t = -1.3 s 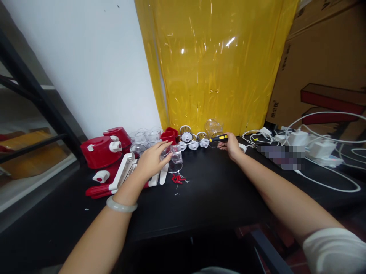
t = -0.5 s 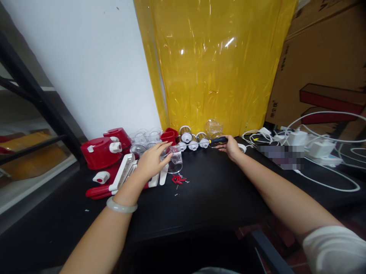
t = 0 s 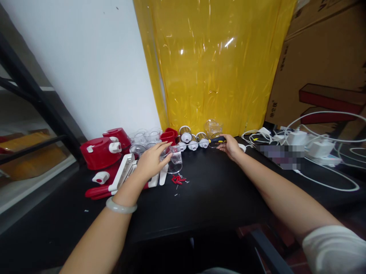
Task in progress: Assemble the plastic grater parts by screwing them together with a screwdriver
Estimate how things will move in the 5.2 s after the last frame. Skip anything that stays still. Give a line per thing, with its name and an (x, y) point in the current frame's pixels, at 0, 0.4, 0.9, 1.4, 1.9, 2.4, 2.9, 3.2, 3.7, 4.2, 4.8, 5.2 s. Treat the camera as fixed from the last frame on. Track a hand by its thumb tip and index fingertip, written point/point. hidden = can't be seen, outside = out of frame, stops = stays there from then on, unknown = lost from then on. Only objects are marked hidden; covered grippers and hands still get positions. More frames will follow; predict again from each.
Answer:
right hand: (223, 136)/(220, 135) (224, 132)/(220, 136) (224, 135)/(221, 133) (223, 130)/(222, 136) (225, 134)/(222, 133) (225, 129)/(223, 136) (225, 137)/(221, 133) stops

